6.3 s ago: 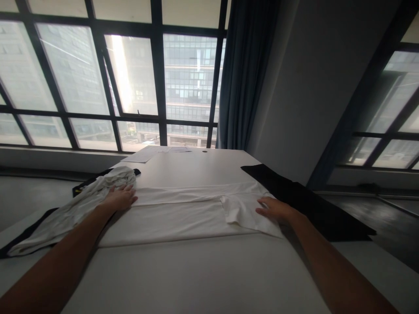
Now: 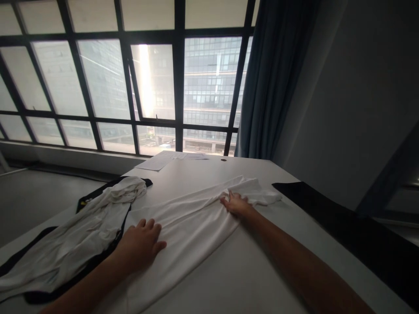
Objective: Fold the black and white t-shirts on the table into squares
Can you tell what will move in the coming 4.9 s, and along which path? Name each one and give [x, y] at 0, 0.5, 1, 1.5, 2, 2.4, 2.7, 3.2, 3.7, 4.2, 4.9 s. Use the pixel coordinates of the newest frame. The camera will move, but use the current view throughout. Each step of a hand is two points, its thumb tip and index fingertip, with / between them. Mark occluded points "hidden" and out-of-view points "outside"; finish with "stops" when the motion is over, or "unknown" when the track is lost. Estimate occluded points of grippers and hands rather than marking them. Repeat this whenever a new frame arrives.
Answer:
white t-shirt: [193, 225] [203, 222] [218, 227] [231, 251] [235, 253] [232, 255] [229, 246] [247, 310] [231, 242] [232, 242] [228, 235]
left hand: [164, 243]/[161, 236] [178, 247]/[180, 254] [181, 263]/[188, 249] outside/[199, 291] [195, 285]/[190, 286] [178, 290]/[183, 291] [177, 265]/[187, 268] outside [197, 253]/[191, 224] [199, 252]/[199, 223] [202, 215]/[198, 211]
right hand: [220, 196]/[227, 190] [224, 189]/[230, 182] [246, 232]/[239, 224] outside outside outside [303, 295]/[268, 264] outside [276, 260]/[270, 243] [278, 265]/[267, 239] [255, 228]/[253, 211]

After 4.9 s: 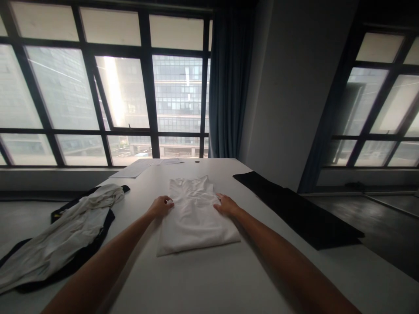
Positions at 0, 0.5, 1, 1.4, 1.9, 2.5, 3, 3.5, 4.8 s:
white t-shirt: [196, 215] [195, 216] [194, 215] [194, 215] [193, 214] [194, 223] [197, 225] [200, 230] [194, 222]
left hand: [175, 204]/[172, 202] [173, 202]/[171, 198] [179, 241]/[182, 224] [167, 230]/[168, 217] [164, 229]/[170, 231] [163, 247]/[171, 230] [170, 228]/[173, 232] [166, 223]/[168, 226] [166, 245]/[152, 252]
right hand: [215, 206]/[214, 196] [219, 200]/[217, 193] [214, 224]/[215, 213] [216, 223]/[216, 213] [226, 219]/[218, 217] [225, 218]/[225, 218] [232, 220]/[226, 222] [230, 212]/[229, 215] [228, 236]/[240, 237]

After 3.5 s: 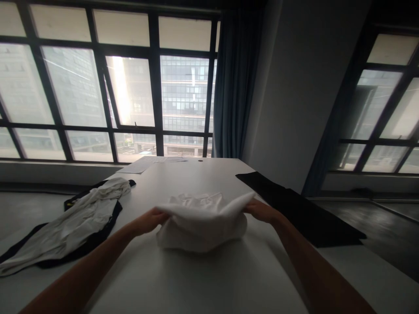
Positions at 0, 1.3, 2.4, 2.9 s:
white t-shirt: [203, 221] [197, 214] [198, 218] [199, 218]
left hand: [171, 212]/[173, 216] [170, 233]/[157, 239] [164, 241]/[150, 241] [171, 215]/[165, 219]
right hand: [232, 206]/[231, 209] [230, 229]/[241, 230] [239, 240]/[250, 234] [224, 199]/[226, 201]

